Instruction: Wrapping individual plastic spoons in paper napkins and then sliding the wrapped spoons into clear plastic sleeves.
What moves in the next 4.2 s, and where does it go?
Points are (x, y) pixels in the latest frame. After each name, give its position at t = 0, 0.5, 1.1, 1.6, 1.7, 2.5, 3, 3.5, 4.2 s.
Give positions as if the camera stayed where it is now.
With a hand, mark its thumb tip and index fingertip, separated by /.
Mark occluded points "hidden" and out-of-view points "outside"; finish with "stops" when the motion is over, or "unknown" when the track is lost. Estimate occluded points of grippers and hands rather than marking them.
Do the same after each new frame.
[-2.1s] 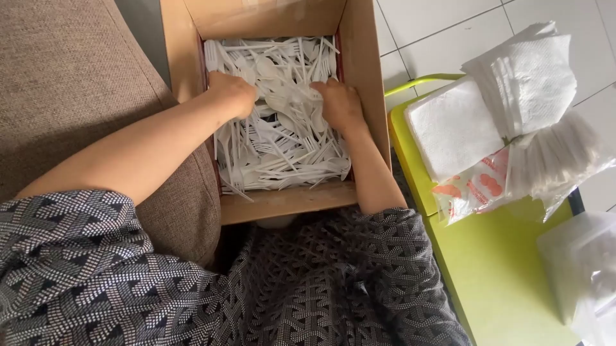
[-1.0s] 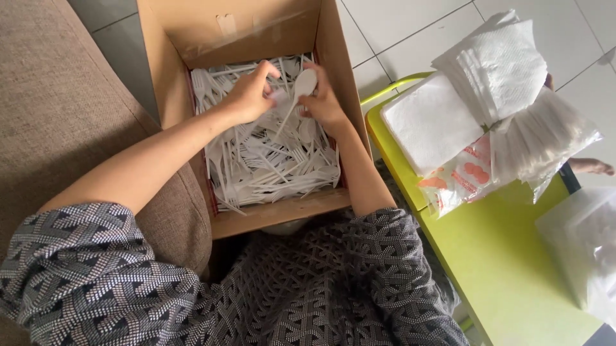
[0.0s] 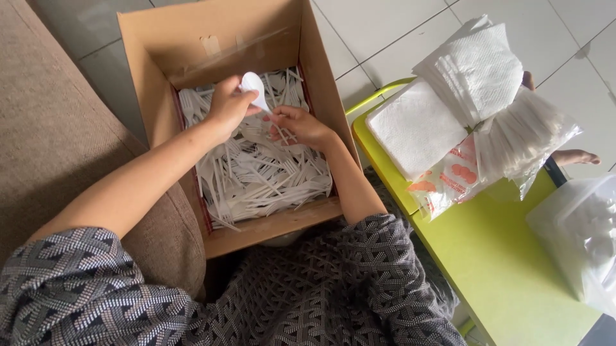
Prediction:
white plastic spoon and fork set: (262, 104) (262, 107) (298, 112) (410, 217) (421, 215) (458, 237) (460, 224) (464, 223) (504, 243)
white paper napkin: (416, 129) (416, 129) (416, 129) (416, 129) (416, 129) (416, 129) (415, 136) (409, 133) (539, 172)
left hand: (259, 91)/(251, 79) (263, 95)/(254, 85) (294, 75)/(304, 83) (411, 197)/(430, 191) (428, 194)/(439, 191) (472, 215)/(469, 216) (425, 165)/(427, 132) (421, 153)/(424, 129) (512, 154)/(540, 148)
right hand: (270, 117)/(267, 120) (276, 118)/(267, 121) (310, 131)/(298, 133) (423, 233)/(404, 236) (433, 234)/(415, 235) (459, 256)/(445, 242) (459, 245)/(446, 232) (463, 245)/(449, 232) (489, 252)/(485, 235)

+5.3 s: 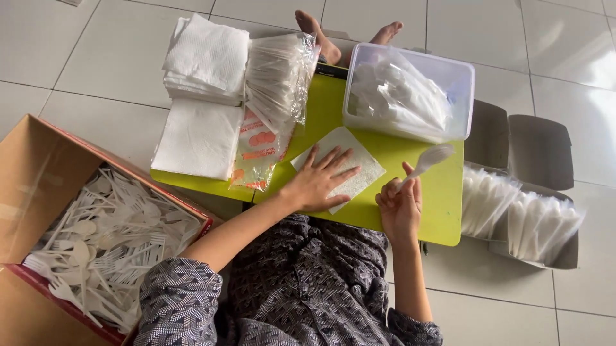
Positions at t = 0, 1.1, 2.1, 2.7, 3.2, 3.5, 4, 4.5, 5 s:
white plastic spoon and fork set: (422, 167) (335, 206) (349, 188) (350, 187) (352, 189) (352, 190) (347, 190) (346, 193) hidden
left hand: (350, 198)/(357, 169) (324, 210)/(328, 206) (329, 187)/(336, 188) (328, 186)/(335, 186) (332, 186)/(337, 187) (330, 186)/(335, 186) (329, 185)/(333, 185) (328, 188)/(331, 189) (325, 185)/(335, 184)
right hand: (415, 180)/(407, 163) (336, 213)/(337, 208) (377, 193)/(368, 189) (388, 197)/(375, 191) (388, 198)/(375, 193) (387, 201)/(374, 191) (375, 204)/(368, 196) (349, 212)/(373, 198) (355, 191)/(351, 185)

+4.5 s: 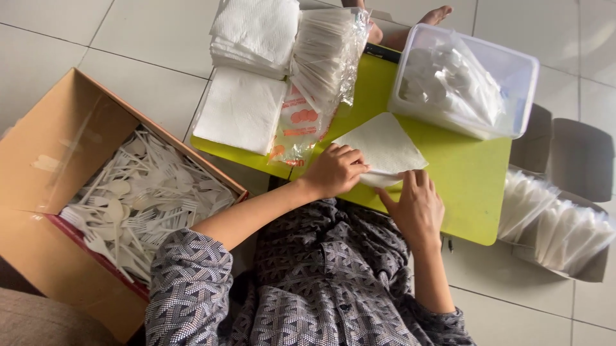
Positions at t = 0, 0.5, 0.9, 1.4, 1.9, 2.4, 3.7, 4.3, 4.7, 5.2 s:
white paper napkin: (382, 150) (388, 140) (387, 138) (388, 143) (389, 149) (393, 148) (396, 145) (388, 138) stops
left hand: (358, 167)/(361, 168) (357, 163)/(366, 163) (347, 164)/(375, 155) (350, 165)/(358, 163) (344, 165)/(356, 164) (346, 162)/(355, 164) (341, 169)/(351, 167) (335, 166)/(365, 148) (335, 170)/(355, 165) (336, 167)/(353, 163)
right hand: (379, 192)/(405, 181) (390, 171)/(386, 164) (390, 165)/(388, 143) (391, 168)/(390, 160) (415, 168)/(409, 161) (422, 170)/(411, 160) (395, 188)/(392, 168) (391, 164)/(390, 157) (392, 161)/(390, 154) (377, 172)/(376, 166)

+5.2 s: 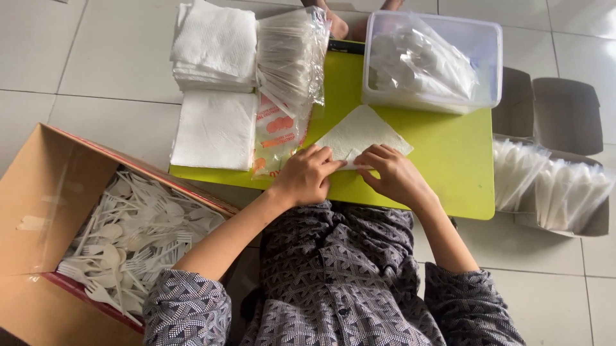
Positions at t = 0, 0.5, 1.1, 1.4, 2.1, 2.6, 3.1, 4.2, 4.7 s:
white paper napkin: (362, 139) (367, 145) (369, 150) (366, 149) (365, 150) (361, 151) (355, 153) (351, 157) (348, 157)
left hand: (322, 172)/(338, 165) (333, 173)/(342, 168) (336, 162)/(337, 160) (334, 156)/(334, 145) (325, 166)/(333, 155) (325, 167)/(328, 159) (323, 170)/(324, 165) (313, 167)/(321, 152) (316, 159)/(319, 153)
right hand: (362, 171)/(360, 166) (368, 176)/(365, 170) (368, 186)/(363, 175) (368, 184)/(363, 167) (379, 175)/(371, 167) (379, 173)/(372, 167) (379, 175)/(367, 164) (378, 168)/(375, 163) (379, 169)/(374, 158)

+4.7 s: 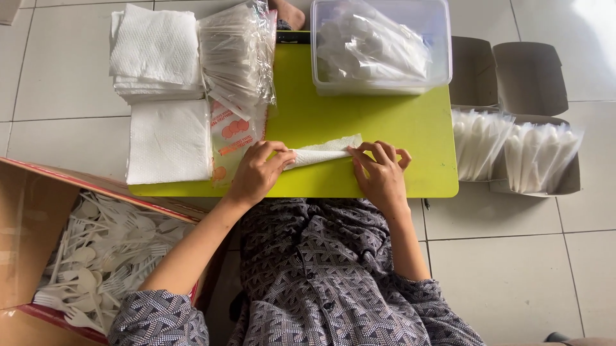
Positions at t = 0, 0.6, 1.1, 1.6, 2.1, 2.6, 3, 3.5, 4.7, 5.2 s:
white paper napkin: (321, 153) (317, 157) (314, 157) (310, 152) (307, 154) (308, 156) (292, 158) (278, 148) (323, 112) (321, 118)
left hand: (291, 158)/(293, 153) (288, 163)/(288, 159) (293, 173)/(293, 158) (283, 160)/(285, 142) (280, 152)/(282, 148) (272, 155)/(272, 144) (266, 146)/(267, 143) (236, 139)/(242, 138) (240, 186)/(234, 175) (230, 187)/(223, 170)
right hand: (354, 160)/(347, 150) (355, 159)/(350, 150) (354, 161)/(349, 150) (346, 151)/(342, 143) (350, 147)/(344, 144) (353, 162)/(345, 156) (338, 174)/(331, 166) (316, 159)/(315, 151) (284, 151)/(284, 147) (284, 158)/(285, 153)

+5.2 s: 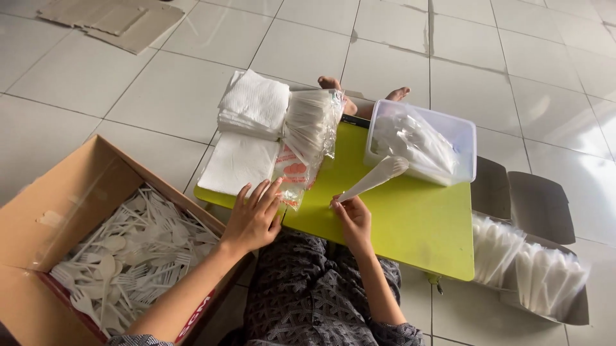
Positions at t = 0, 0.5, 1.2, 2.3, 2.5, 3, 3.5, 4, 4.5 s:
white paper napkin: (373, 179) (370, 180) (371, 190) (379, 200) (375, 198) (376, 198) (361, 190) (344, 161) (361, 178)
clear plastic sleeve: (289, 192) (297, 224) (323, 235) (321, 248) (320, 248) (329, 260) (334, 272) (330, 253) (330, 242)
left hand: (277, 213)/(278, 197) (290, 232)/(291, 235) (318, 221)/(322, 214) (333, 229)/(332, 222) (333, 227)/(331, 209) (336, 229)/(336, 218) (339, 235)/(342, 234) (326, 209)/(325, 208) (332, 223)/(332, 219)
right hand: (332, 203)/(333, 199) (331, 204)/(331, 199) (334, 212)/(332, 207) (335, 220)/(334, 214) (335, 223)/(335, 216) (342, 230)/(339, 214) (344, 234)/(335, 230) (342, 202)/(336, 178) (379, 170)/(390, 148)

